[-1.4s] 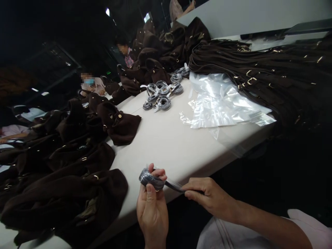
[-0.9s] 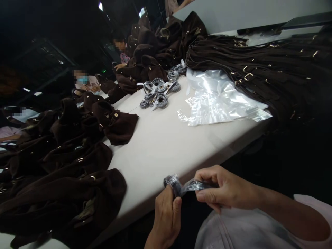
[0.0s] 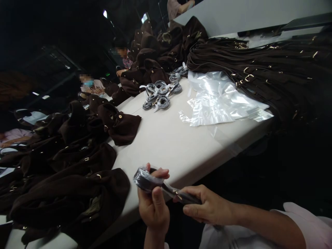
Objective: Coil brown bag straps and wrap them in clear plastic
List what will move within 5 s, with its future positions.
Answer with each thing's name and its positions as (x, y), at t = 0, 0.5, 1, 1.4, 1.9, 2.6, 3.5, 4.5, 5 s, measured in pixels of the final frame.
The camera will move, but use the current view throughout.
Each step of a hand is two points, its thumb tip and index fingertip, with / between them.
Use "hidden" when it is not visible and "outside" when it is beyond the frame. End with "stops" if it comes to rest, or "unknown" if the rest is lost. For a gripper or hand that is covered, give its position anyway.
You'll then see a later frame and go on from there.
coiled strap in clear plastic: (149, 181) (159, 183) (173, 185) (188, 197) (170, 190) (158, 169) (177, 171) hidden hidden
left hand: (155, 189)/(153, 170) (167, 189)/(169, 177) (182, 194)/(179, 186) (194, 214)/(194, 203) (153, 202)/(178, 186) (155, 176)/(161, 164) (179, 183)/(181, 176) unknown
right hand: (185, 210)/(176, 205) (189, 195)/(192, 230) (194, 195)/(192, 191) (196, 192)/(194, 193) (182, 170)/(178, 179) (182, 185)/(181, 197) (188, 181)/(184, 196) (195, 142)/(185, 151) (189, 93)/(191, 94)

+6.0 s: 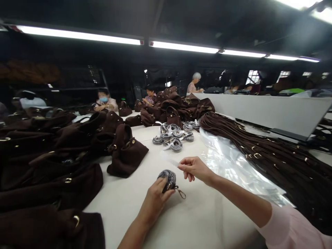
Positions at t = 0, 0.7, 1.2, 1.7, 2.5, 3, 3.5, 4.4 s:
coiled strap in clear plastic: (168, 180) (157, 171) (156, 172) (159, 173) (161, 174) (166, 172) (169, 174) (171, 177)
white tie strip: (174, 163) (170, 194) (180, 171) (172, 173) (171, 176) (171, 175) (174, 179) (162, 174)
left hand: (173, 189)/(172, 184) (157, 171)/(160, 173) (152, 169)/(156, 169) (154, 170)/(158, 173) (158, 173)/(161, 177) (167, 176)/(165, 177) (170, 179)/(166, 171) (171, 184)/(171, 179)
right hand: (177, 166)/(180, 170) (175, 184)/(171, 184) (181, 170)/(177, 168) (177, 175)/(176, 178) (177, 176)/(177, 179) (174, 176)/(174, 180) (174, 173)/(171, 178) (178, 192)/(168, 181)

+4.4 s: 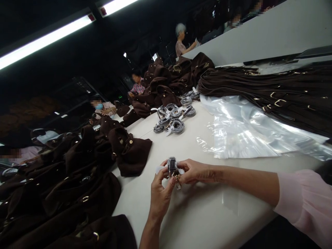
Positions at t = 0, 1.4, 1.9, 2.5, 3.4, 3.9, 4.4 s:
coiled strap in clear plastic: (172, 168) (176, 165) (173, 169) (173, 170) (175, 174) stops
white tie strip: (162, 169) (173, 167) (181, 173) (176, 166) (173, 168) stops
right hand: (181, 185)/(169, 174) (173, 164)/(180, 174) (186, 177)/(189, 182) (176, 166)/(179, 170) (175, 172)/(176, 171) (173, 173)/(173, 171) (175, 171)/(175, 169)

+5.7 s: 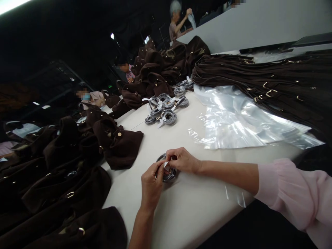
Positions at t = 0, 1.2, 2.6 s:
coiled strap in clear plastic: (168, 169) (163, 165) (164, 107)
white tie strip: (166, 165) (162, 161) (172, 104)
right hand: (169, 163)/(168, 165) (167, 162)/(171, 166) (167, 100)/(167, 103)

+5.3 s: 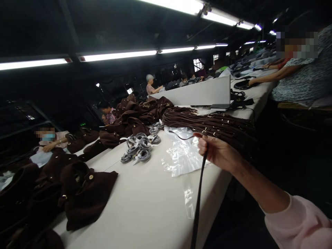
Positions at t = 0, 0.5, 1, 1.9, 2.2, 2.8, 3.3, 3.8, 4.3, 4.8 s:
brown strap with gold clasps: (202, 169) (193, 248) outside outside outside outside outside outside outside outside

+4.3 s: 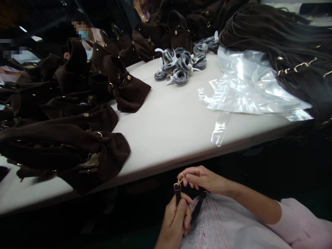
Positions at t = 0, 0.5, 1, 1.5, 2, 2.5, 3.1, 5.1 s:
brown strap with gold clasps: (178, 196) (185, 179) (198, 164) (192, 157) (203, 161) (206, 155) (205, 159) hidden
left hand: (184, 198)/(191, 205) (184, 176)/(186, 177) (191, 175)/(197, 182) (189, 167)/(190, 161) (190, 172)/(193, 165) (187, 190)/(199, 172) (192, 175)/(193, 182) unknown
right hand: (185, 179)/(178, 182) (186, 174)/(182, 183) (208, 139)/(202, 149) (208, 157)/(203, 150) (204, 170)/(198, 170) (213, 146)/(204, 150) (207, 164)/(200, 160) (223, 158)/(218, 156)

